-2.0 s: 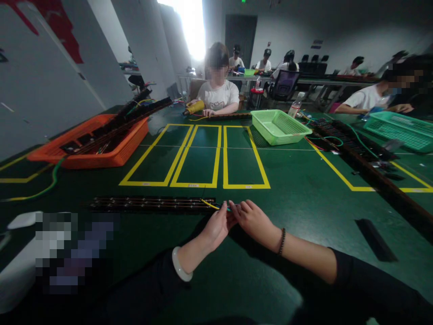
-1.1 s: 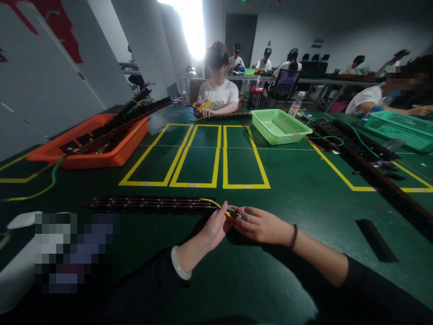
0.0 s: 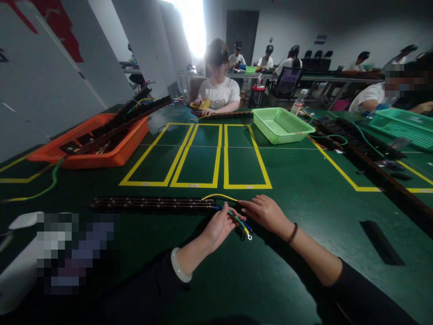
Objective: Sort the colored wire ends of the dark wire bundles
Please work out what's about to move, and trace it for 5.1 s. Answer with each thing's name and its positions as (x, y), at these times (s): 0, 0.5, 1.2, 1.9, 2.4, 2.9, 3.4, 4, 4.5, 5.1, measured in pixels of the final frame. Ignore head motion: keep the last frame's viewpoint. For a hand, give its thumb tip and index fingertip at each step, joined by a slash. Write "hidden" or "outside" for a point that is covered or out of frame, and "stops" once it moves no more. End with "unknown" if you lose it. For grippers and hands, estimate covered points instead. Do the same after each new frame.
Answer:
dark wire strip with yellow, green and blue leads: (164, 204) (164, 204) (163, 204) (165, 204) (162, 204) (154, 208) (148, 209) (208, 163) (296, 111) (290, 127)
left hand: (228, 203)/(235, 213) (228, 202)/(237, 211) (232, 205)/(236, 215) (233, 206)/(241, 214) (246, 219)/(249, 240) (248, 227)/(239, 252) stops
right hand: (244, 212)/(241, 204) (249, 230)/(240, 225) (248, 220)/(244, 213) (254, 226)/(244, 219) (249, 224)/(242, 221) (212, 217)/(208, 196) (210, 214)/(211, 203) (253, 170)/(250, 159) (313, 121)/(321, 114) (297, 134)/(304, 129)

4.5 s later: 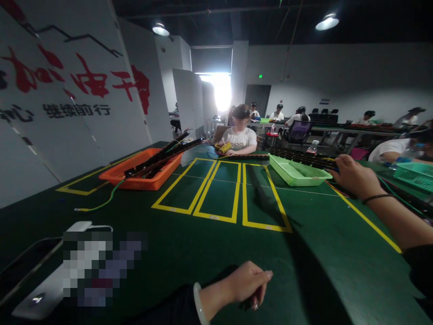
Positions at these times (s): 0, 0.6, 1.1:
dark wire strip with yellow, green and blue leads: (311, 161) (307, 173) (310, 172)
left hand: (273, 270)/(263, 299) (273, 269)/(263, 298) (240, 219)/(241, 213)
right hand: (328, 169)/(335, 164) (315, 179)/(321, 175) (261, 243)/(255, 230)

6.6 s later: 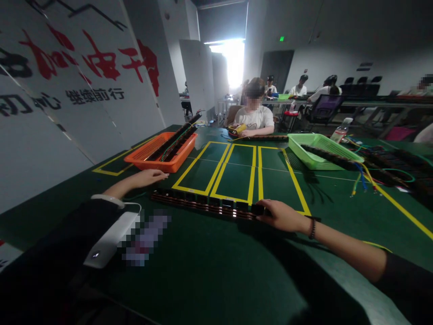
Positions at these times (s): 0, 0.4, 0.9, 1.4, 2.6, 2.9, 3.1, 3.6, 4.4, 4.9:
long dark wire strip with green, red and blue leads: (213, 206) (201, 204) (210, 206) (207, 207) (210, 209) (213, 212) (216, 212) (228, 211) (222, 213) (212, 215)
left hand: (167, 176)/(167, 177) (193, 198)/(196, 195) (253, 271)/(256, 265) (335, 321)/(330, 324) (317, 299)/(316, 309) (319, 293)/(319, 307) (315, 282)/(319, 297) (318, 269)/(323, 285) (298, 247)/(303, 251) (291, 241)/(302, 253)
right hand: (259, 217)/(255, 208) (233, 211)/(231, 205) (299, 224)/(296, 216) (312, 235)/(304, 230) (312, 240)/(307, 238) (313, 247)/(314, 251) (315, 259)/(320, 256) (313, 252)/(321, 253) (296, 248)/(298, 254) (291, 248)/(291, 249)

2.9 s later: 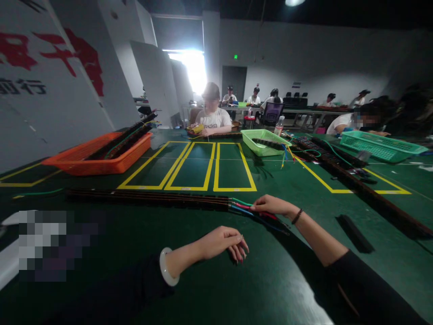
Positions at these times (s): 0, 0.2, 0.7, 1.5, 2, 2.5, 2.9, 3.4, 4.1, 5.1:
long dark wire strip with green, red and blue leads: (159, 199) (162, 198) (174, 193) (165, 195) (154, 199) stops
left hand: (246, 237)/(249, 250) (244, 230)/(250, 243) (249, 222)/(254, 234) (238, 211)/(244, 215) (232, 208)/(240, 215) (231, 208)/(237, 213) (233, 209)/(243, 216) unknown
right hand: (251, 210)/(255, 215) (252, 218)/(259, 217) (251, 214)/(259, 214) (237, 213)/(240, 218) (235, 216)/(236, 218) (238, 221)/(238, 218) (245, 221)/(249, 219) (245, 204)/(245, 205) (245, 216)/(254, 223) (250, 234)/(240, 218)

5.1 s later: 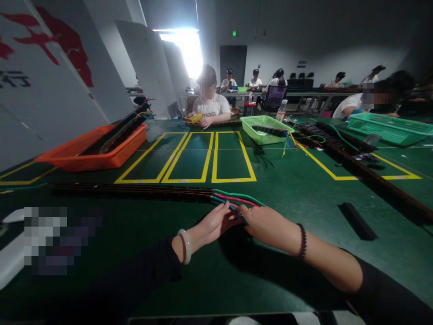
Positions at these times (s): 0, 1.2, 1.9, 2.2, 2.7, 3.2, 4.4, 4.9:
left hand: (232, 203)/(235, 206) (238, 211)/(245, 217) (236, 206)/(246, 220) (232, 202)/(243, 208) (230, 203)/(234, 206) (230, 202)/(238, 207) (230, 202)/(238, 207) (228, 200)/(235, 204)
right hand: (248, 225)/(238, 210) (235, 202)/(234, 201) (236, 210)/(243, 212) (235, 206)/(244, 210) (237, 212)/(234, 210) (246, 212)/(244, 211) (242, 215)/(245, 212) (245, 195)/(248, 195)

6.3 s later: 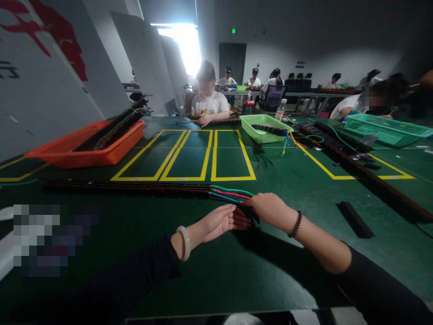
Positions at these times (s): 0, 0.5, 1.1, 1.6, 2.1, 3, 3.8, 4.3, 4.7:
left hand: (236, 208)/(245, 215) (237, 208)/(245, 216) (238, 208)/(246, 216) (237, 208)/(246, 214) (230, 199)/(239, 206) (230, 199)/(240, 208) (230, 200)/(238, 208) (230, 199)/(240, 206) (230, 200)/(235, 207)
right hand: (253, 206)/(241, 204) (239, 198)/(239, 188) (236, 203)/(242, 205) (235, 199)/(241, 207) (236, 207)/(240, 209) (244, 210)/(248, 211) (237, 204)/(245, 202) (246, 202)/(249, 205) (244, 199)/(249, 199)

